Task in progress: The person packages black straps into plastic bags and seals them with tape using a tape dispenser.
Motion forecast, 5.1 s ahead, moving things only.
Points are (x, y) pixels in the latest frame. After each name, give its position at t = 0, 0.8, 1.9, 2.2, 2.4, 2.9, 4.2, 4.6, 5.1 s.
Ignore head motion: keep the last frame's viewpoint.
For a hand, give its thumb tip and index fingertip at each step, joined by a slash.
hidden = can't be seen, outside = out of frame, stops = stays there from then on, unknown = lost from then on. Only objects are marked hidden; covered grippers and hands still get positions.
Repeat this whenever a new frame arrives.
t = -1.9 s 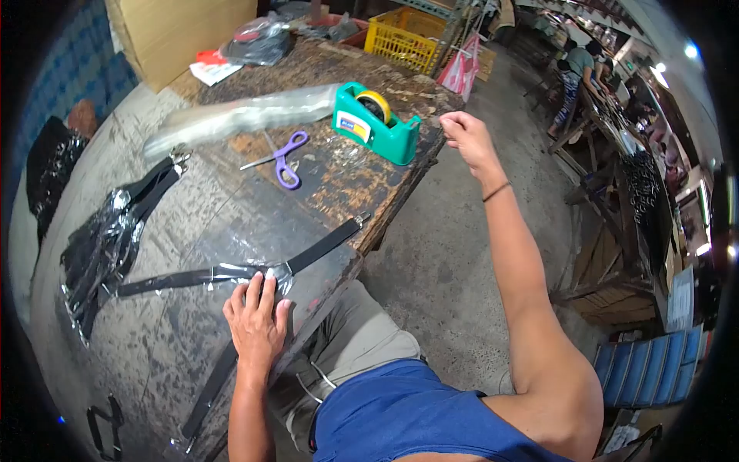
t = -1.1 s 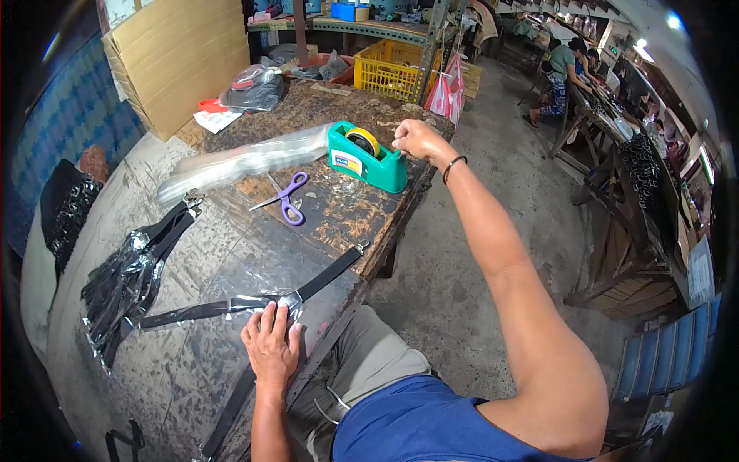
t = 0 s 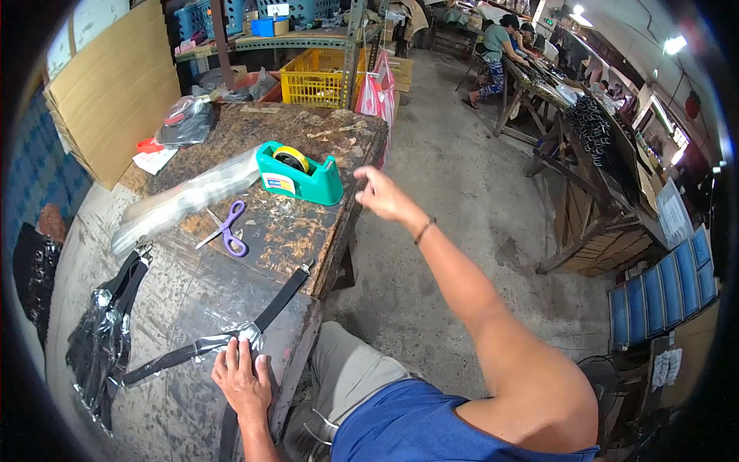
piece of clear tape: (354, 180) (306, 298) (261, 303) (264, 300) (263, 298) (263, 303) (266, 297) (273, 298) (251, 319)
right hand: (357, 197)/(356, 177) (317, 305)/(309, 296) (273, 307)/(264, 293) (270, 309)/(265, 290) (269, 304)/(264, 288) (274, 307)/(264, 296) (264, 306)/(280, 294) (274, 302)/(282, 295) (251, 320)/(258, 312)

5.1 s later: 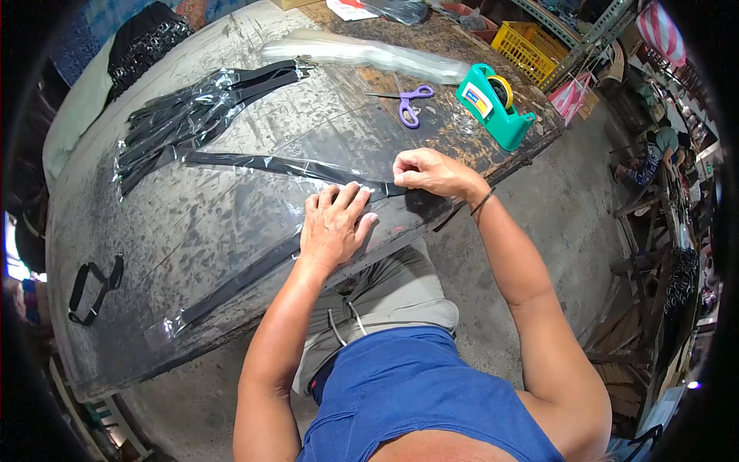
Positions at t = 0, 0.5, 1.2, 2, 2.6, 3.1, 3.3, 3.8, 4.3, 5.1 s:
piece of clear tape: (395, 178) (373, 183) (372, 183) hidden hidden hidden hidden hidden hidden hidden
left hand: (372, 219)/(365, 194) (371, 220)/(365, 193) (372, 220)/(365, 194) (369, 218)/(365, 192) (363, 216)/(365, 191) (362, 216)/(364, 190) (355, 209)/(359, 187) unknown
right hand: (397, 178)/(405, 177) (376, 187)/(385, 185) (376, 188)/(384, 183) (377, 221)/(374, 173) (379, 226)/(381, 163) (426, 210)/(428, 168) (452, 223)/(455, 192) (494, 208)/(498, 188) (541, 169)/(537, 163) (555, 131)/(551, 131)

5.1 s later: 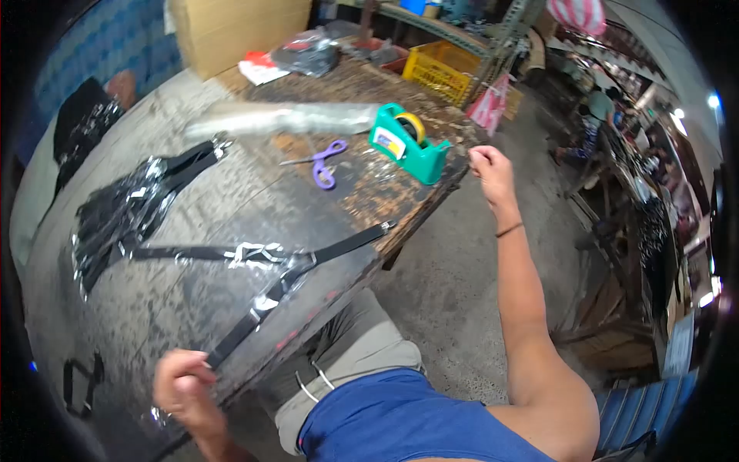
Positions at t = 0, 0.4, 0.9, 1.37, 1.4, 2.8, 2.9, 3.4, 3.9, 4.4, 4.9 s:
piece of clear tape: hidden hidden (432, 138) (444, 146) (445, 146) (323, 292) (317, 303) (318, 302) (318, 299) (312, 245) (307, 245)
left hand: (184, 387)/(199, 362) (286, 346)/(282, 354) (290, 345)/(282, 352) (291, 346)/(282, 351) (291, 346)/(282, 351) (298, 312)/(302, 313) (298, 311)/(301, 312) (303, 307)/(306, 307) (308, 301)/(310, 301) (280, 276)/(266, 255) (292, 280)/(286, 261)
right hand: (471, 153)/(468, 154) (431, 140)/(434, 144) (435, 140)/(439, 134) (446, 149)/(447, 142) (446, 149)/(447, 142) (329, 290)/(321, 280) (326, 300)/(320, 298) (329, 283)/(321, 286) (323, 293)/(319, 289) (313, 244)/(317, 244) (307, 246)/(312, 243)

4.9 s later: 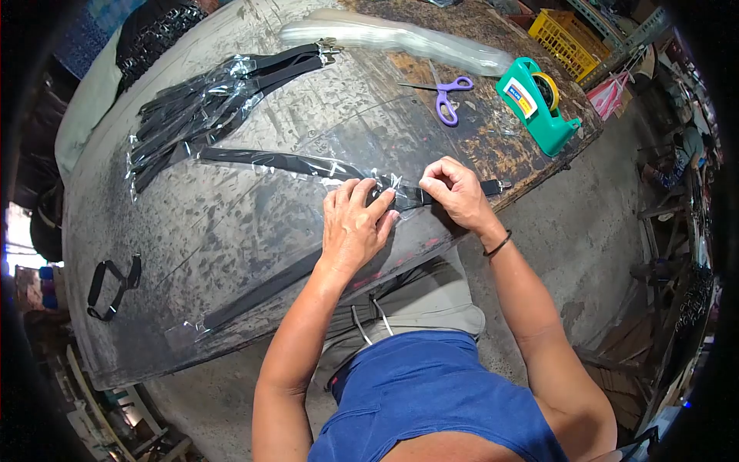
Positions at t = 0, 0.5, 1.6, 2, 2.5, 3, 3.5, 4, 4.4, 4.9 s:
piece of clear tape: (420, 181) (394, 190) (390, 191) (390, 192) (391, 192) (398, 185) hidden hidden hidden hidden
right hand: (421, 183)/(425, 181) (396, 195)/(407, 190) (393, 200)/(402, 191) (392, 200)/(400, 189) (395, 198)/(399, 188) (400, 190)/(409, 174) (415, 167)/(427, 165) (454, 194)/(461, 187) stops

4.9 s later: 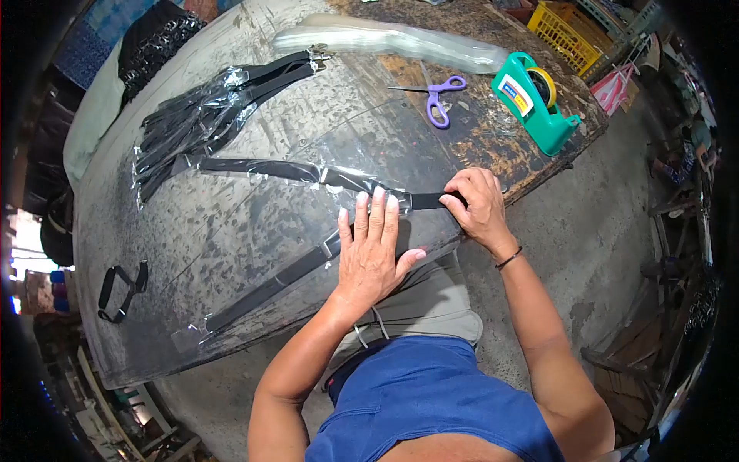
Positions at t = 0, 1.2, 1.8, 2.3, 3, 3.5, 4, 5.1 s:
black Y-shaped suspender strap in clear plastic: (369, 196) (357, 215) (348, 203) (333, 193) (339, 247) (346, 263) (332, 255) (315, 233)
left hand: (422, 252)/(391, 201) (265, 342)/(214, 300) (211, 263)/(191, 242) (229, 202)/(225, 152) (228, 321)/(218, 273) (239, 346)/(235, 317) (204, 324)/(210, 308) (230, 253)/(209, 231)
right hand: (444, 199)/(452, 191) (412, 253)/(414, 195) (419, 250)/(436, 190) (419, 251)/(437, 189) (438, 258)/(434, 218) (442, 243)/(436, 230) (431, 213)/(433, 206) (392, 212)/(388, 194)

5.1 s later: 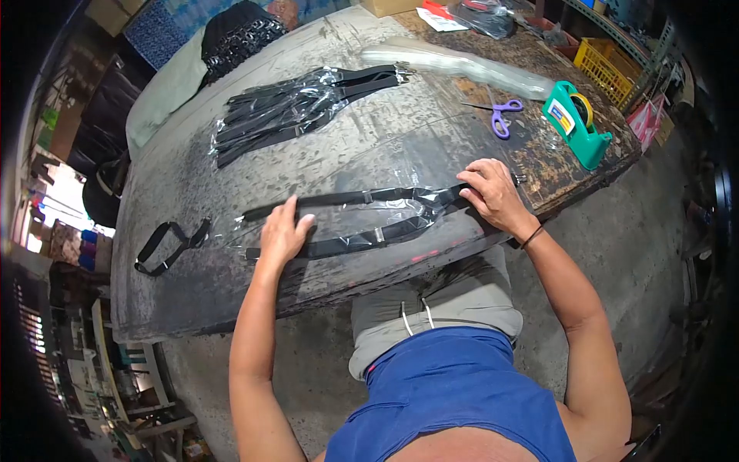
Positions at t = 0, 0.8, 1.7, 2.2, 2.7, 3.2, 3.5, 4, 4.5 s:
black Y-shaped suspender strap in clear plastic: (390, 213) (411, 204) (416, 195) (421, 197) (415, 197) stops
left hand: (308, 217)/(291, 195) (377, 228)/(370, 204) (419, 206)/(418, 193) (431, 201)/(429, 194) (428, 200)/(426, 195) (426, 204)/(431, 188) (428, 203)/(431, 188) (429, 196)/(427, 192) (428, 195)/(425, 190)
right hand: (464, 194)/(462, 178) (471, 207)/(474, 194) (468, 205)/(471, 193) (462, 206)/(467, 198) (439, 218)/(450, 214) (437, 217)/(448, 215) stops

